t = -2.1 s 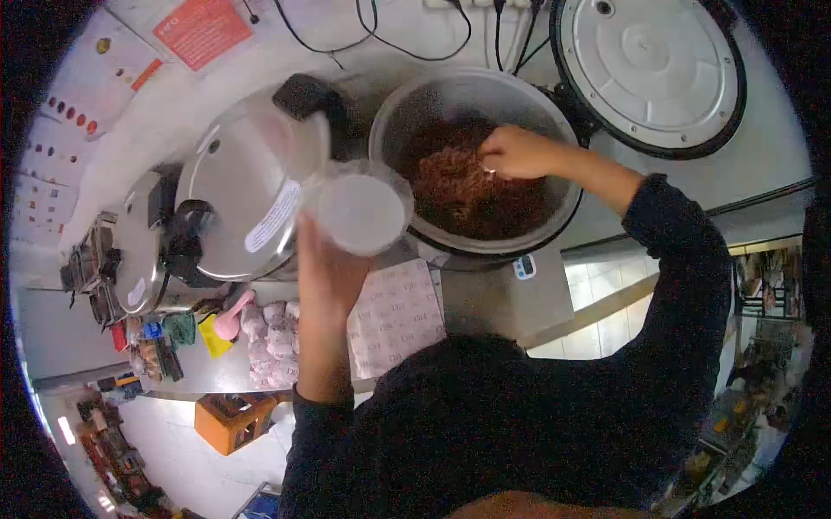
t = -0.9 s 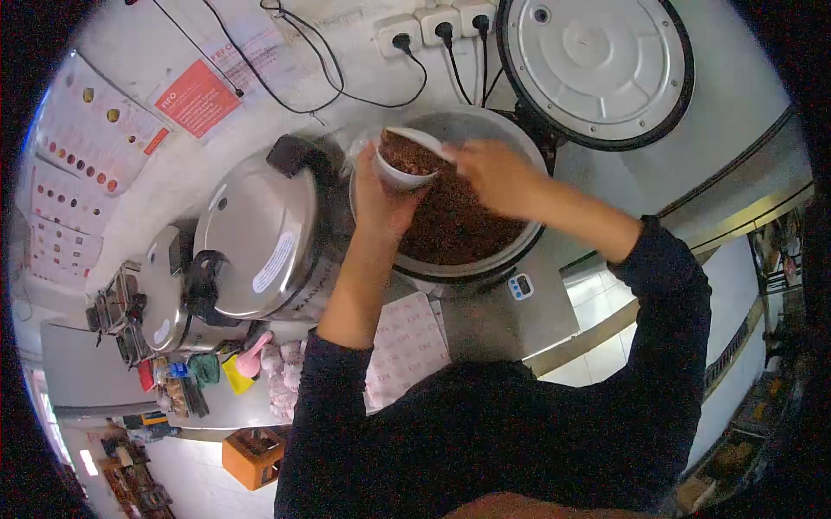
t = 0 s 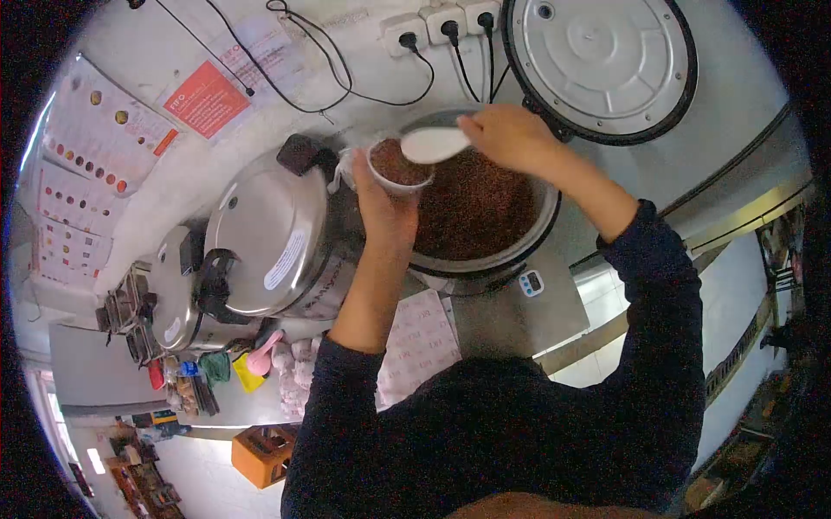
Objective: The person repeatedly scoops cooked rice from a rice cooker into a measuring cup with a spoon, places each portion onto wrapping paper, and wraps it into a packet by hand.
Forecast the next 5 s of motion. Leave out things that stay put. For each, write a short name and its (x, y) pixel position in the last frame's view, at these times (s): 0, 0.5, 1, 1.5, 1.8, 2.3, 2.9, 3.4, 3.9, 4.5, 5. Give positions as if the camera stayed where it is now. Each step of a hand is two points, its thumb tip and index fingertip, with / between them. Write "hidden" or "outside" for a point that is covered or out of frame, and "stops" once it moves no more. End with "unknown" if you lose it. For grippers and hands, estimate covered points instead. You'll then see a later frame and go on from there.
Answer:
translucent plastic measuring cup: (400, 166) (321, 226) (340, 247) (367, 202) (406, 179) (407, 171) (342, 280) (373, 407) (442, 356) (410, 353) (407, 352)
white rice spoon: (441, 143) (450, 167) (402, 203) (440, 152) (425, 173) (421, 157) (498, 127) (486, 319) (494, 313) (502, 306) (502, 306)
portion of red rice: (399, 163) (320, 224) (335, 246) (364, 204) (405, 177) (405, 185) (308, 338) (351, 458) (423, 402) hidden hidden
left hand: (357, 150)/(388, 138) (275, 224)/(310, 196) (295, 244)/(335, 221) (318, 195)/(356, 175) (364, 157)/(392, 152) (359, 153)/(390, 141) (289, 281)/(311, 271) (345, 409)/(363, 394) (409, 364)/(411, 357) (410, 400)/(408, 386) (406, 399)/(407, 391)
right hand: (454, 124)/(481, 142) (459, 170)/(462, 171) (411, 210)/(420, 208) (463, 154)/(465, 165) (463, 218)/(457, 193) (452, 152)/(471, 175) (514, 156)/(506, 133) (445, 349)/(437, 344) (437, 350)/(426, 356) (404, 362)/(397, 346) (398, 351)/(401, 340)

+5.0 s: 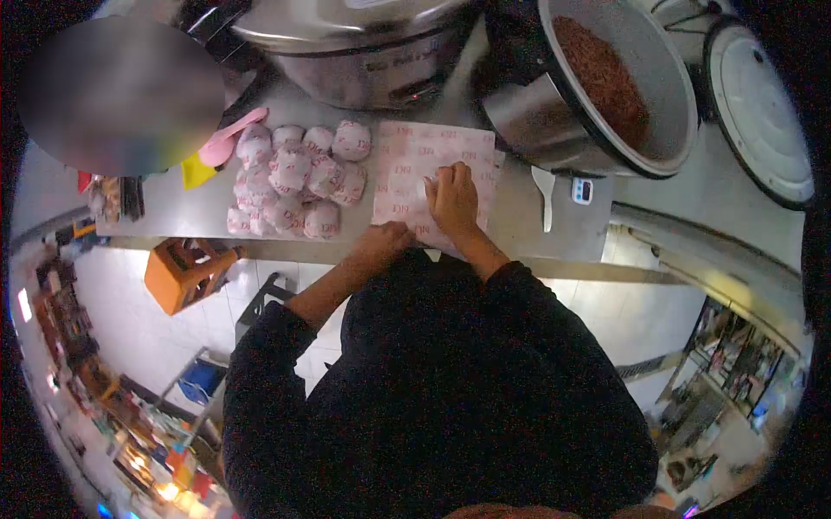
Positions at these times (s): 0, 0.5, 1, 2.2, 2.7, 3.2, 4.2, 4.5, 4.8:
translucent plastic measuring cup: (435, 189) (510, 193) (518, 192) stops
pink printed wrapping paper: (426, 179) (432, 189) (437, 187) (426, 145) (412, 156) (436, 158) (436, 192) stops
left hand: (403, 245)/(408, 236) (407, 231)/(406, 225) (417, 180)/(414, 166) (418, 160)/(419, 146) (413, 146)/(416, 136) (411, 177)/(417, 168) (395, 202)/(403, 193) (407, 206)/(418, 190) (407, 200)/(415, 187)
right hand: (430, 183)/(441, 173) (473, 221)/(479, 196) (470, 184)/(473, 179) (457, 152)/(462, 134) (468, 164)/(484, 144) (463, 182)/(455, 156) (474, 212)/(472, 203) (468, 209)/(464, 198) (468, 198)/(470, 191)

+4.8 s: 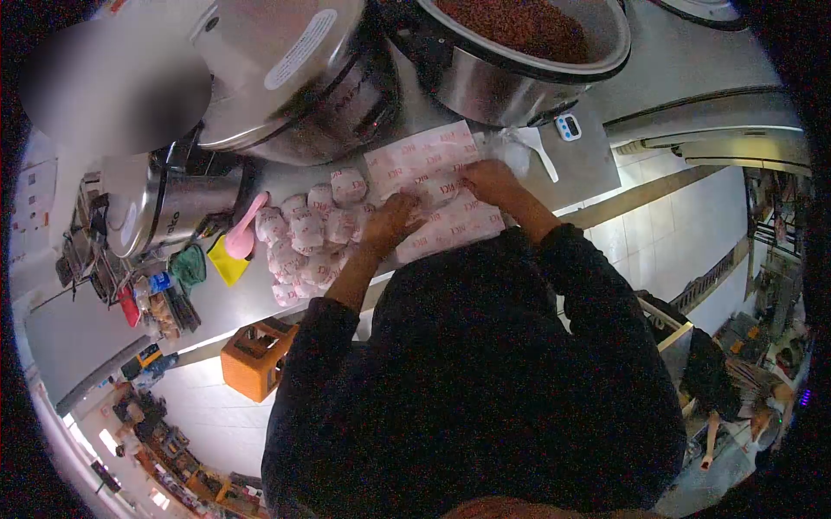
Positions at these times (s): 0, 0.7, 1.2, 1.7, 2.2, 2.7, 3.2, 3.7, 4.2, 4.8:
pink printed wrapping paper: (440, 191) (440, 189) (405, 228) (282, 293) (263, 290) stops
left hand: (415, 213)/(416, 199) (416, 205)/(416, 195) (376, 210)/(399, 205) (270, 295)/(279, 283) (247, 281)/(235, 286) (338, 299)/(306, 306) (341, 285)/(301, 296) (348, 289)/(307, 299) (346, 291)/(307, 299) (340, 289)/(300, 299)
right hand: (468, 186)/(468, 179) (460, 202)/(457, 185) (412, 235)/(400, 232) (391, 299)/(371, 299) (497, 172)/(496, 153) (484, 168)/(485, 156) (459, 168)/(463, 163) (456, 175)/(467, 167) (449, 180)/(459, 172) (450, 170)/(463, 168)

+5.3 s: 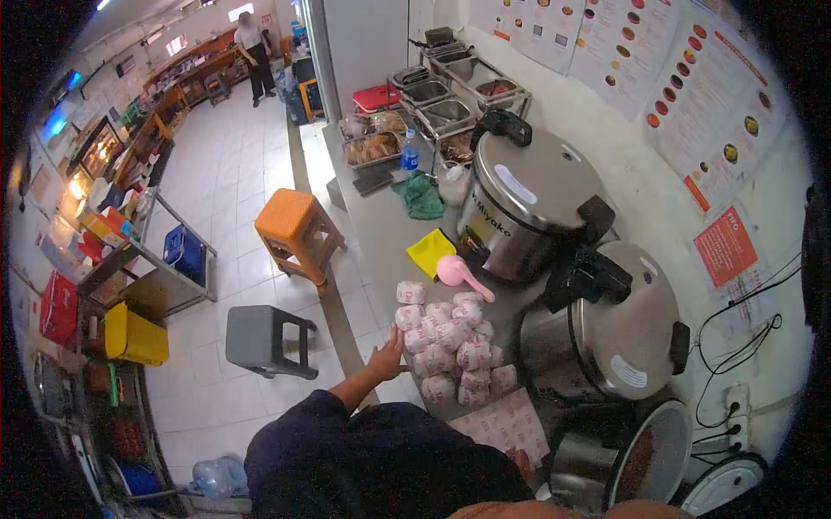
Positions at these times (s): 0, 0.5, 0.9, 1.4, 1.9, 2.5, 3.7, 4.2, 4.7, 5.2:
translucent plastic measuring cup: hidden hidden hidden hidden hidden (498, 463) hidden hidden (497, 438) (510, 508)
left hand: (409, 371)/(400, 331) (393, 337)/(399, 333) outside outside outside (373, 340)/(371, 336) (372, 205)/(357, 179) (368, 211)/(357, 191) (498, 412)/(522, 393) (487, 479)/(497, 472)
right hand: (510, 448)/(512, 453) (513, 445)/(515, 452) (512, 447)/(517, 455) (514, 445)/(516, 454) (514, 447)/(516, 456) (514, 447)/(517, 454) (516, 454)/(514, 462) (512, 456)/(515, 457) (514, 449)/(517, 441) (516, 505)/(525, 505)

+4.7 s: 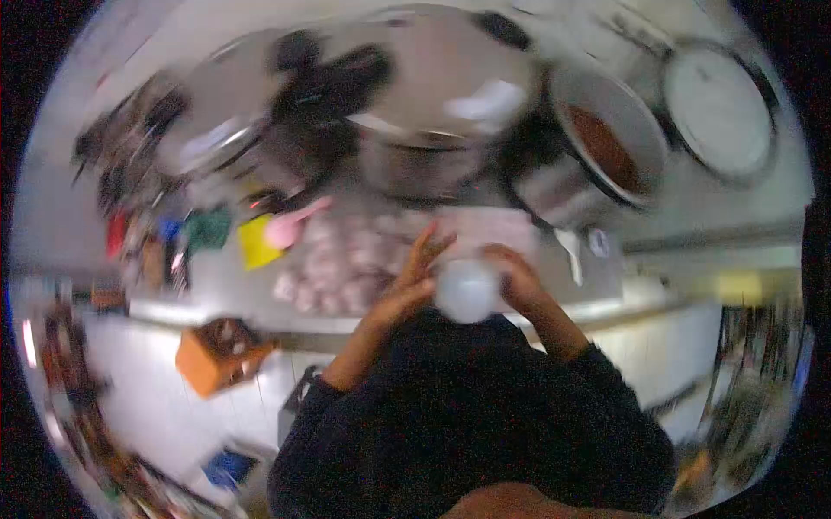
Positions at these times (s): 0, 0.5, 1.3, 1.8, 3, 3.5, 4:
translucent plastic measuring cup: (466, 289) (514, 320) (523, 260) (551, 187) (627, 115) (644, 111) (645, 109)
white rice spoon: (571, 253) (564, 248) hidden hidden (654, 124) (655, 106) (650, 97)
left hand: (431, 283)/(428, 237) (513, 310)/(514, 289) (496, 252)/(516, 236) (522, 185)/(546, 166) (631, 112)/(607, 92) (634, 91)/(642, 90) (634, 87)/(646, 92)
right hand: (495, 266)/(489, 255) (564, 270)/(570, 260) (600, 126)/(597, 122) (597, 147)/(587, 137) (664, 124)/(662, 137) (680, 142)/(671, 115) (676, 140)/(667, 112)

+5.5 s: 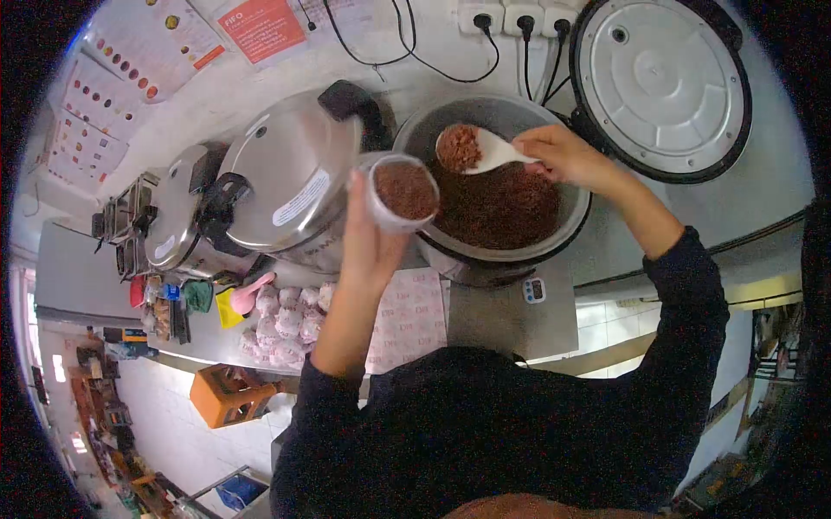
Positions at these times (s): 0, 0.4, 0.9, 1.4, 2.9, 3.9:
translucent plastic measuring cup: (403, 192) (438, 167) (436, 162) (329, 257) (389, 271) (389, 268)
white rice spoon: (487, 151) (463, 169) (448, 167) (539, 177) hidden hidden
portion of red rice: (405, 189) (440, 164) (382, 211) (328, 258) (402, 319) (402, 319)
left hand: (352, 173)/(400, 162) (408, 137)/(443, 136) (390, 137)/(431, 132) (300, 253)/(333, 239) (385, 350)/(382, 346) (380, 335)/(375, 329)
right hand: (517, 152)/(512, 160) (502, 216)/(492, 187) (477, 157)/(490, 187) (550, 214)/(554, 193) (371, 288)/(371, 269) (433, 329)/(436, 324)

